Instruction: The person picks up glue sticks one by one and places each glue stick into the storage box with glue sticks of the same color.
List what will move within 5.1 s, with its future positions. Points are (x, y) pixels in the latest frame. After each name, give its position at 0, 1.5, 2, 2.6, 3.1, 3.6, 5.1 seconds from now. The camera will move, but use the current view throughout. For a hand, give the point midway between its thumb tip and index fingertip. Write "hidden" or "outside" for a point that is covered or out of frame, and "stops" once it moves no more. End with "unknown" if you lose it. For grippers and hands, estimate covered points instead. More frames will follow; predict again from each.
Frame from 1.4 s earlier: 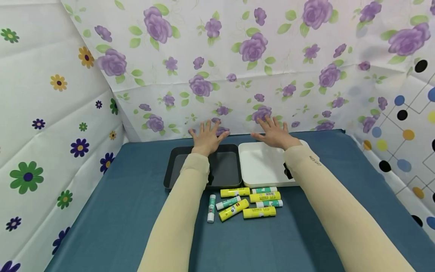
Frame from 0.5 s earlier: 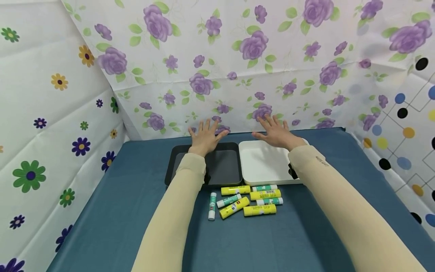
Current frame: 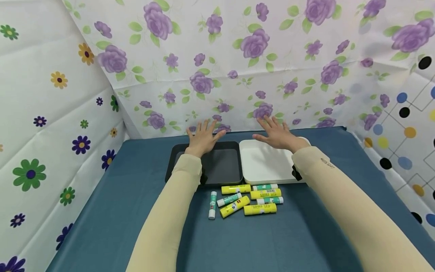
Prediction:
right hand: (252, 128) (246, 137) (244, 141) (241, 148) (239, 152) (239, 158) (242, 180)

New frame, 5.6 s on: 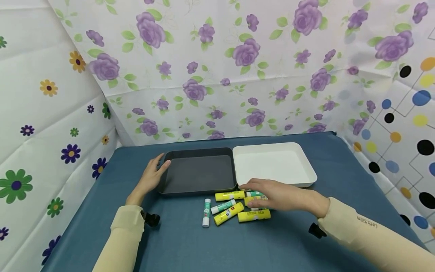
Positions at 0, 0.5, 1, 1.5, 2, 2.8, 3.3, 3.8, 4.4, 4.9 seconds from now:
right hand: (240, 195) (241, 202) (242, 210) (244, 212) (245, 214) (246, 217) stops

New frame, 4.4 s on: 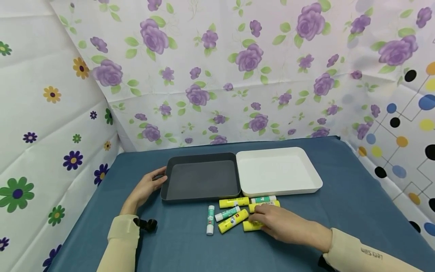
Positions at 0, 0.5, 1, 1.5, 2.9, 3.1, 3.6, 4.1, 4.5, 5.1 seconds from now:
yellow glue stick: (256, 225) (256, 225) (257, 225) (256, 225) (262, 186) (263, 183) (266, 175) (268, 170) (268, 167) (267, 164)
right hand: (252, 224) (251, 225) (251, 225) (251, 225) (256, 185) (257, 181) (259, 173) (261, 168) (261, 165) (260, 162)

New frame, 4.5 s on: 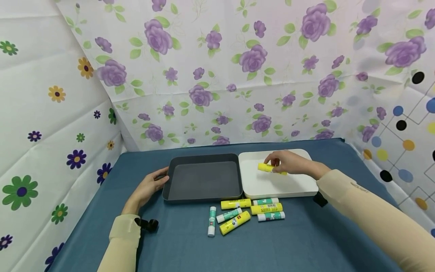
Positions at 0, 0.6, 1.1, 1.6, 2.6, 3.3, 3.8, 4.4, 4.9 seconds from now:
yellow glue stick: (271, 168) (269, 166) (268, 164) (265, 162) stops
right hand: (264, 167) (262, 164) (261, 162) (259, 161) (259, 157) stops

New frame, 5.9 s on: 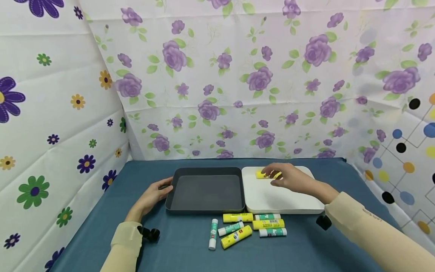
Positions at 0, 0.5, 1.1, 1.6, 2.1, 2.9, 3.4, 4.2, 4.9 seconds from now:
right hand: (262, 177) (262, 182) (262, 188) (261, 198) (263, 207) (264, 222) (263, 226) (263, 238) (262, 231)

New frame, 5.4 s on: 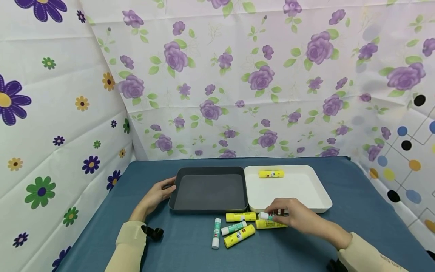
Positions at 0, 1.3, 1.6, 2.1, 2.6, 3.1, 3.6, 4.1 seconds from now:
green and white glue stick: (272, 217) (259, 191) (255, 185) (251, 180) (244, 176) (236, 173) (231, 172) (225, 171)
right hand: (262, 214) (251, 188) (248, 183) (244, 178) (238, 174) (230, 171) (224, 170) (218, 169)

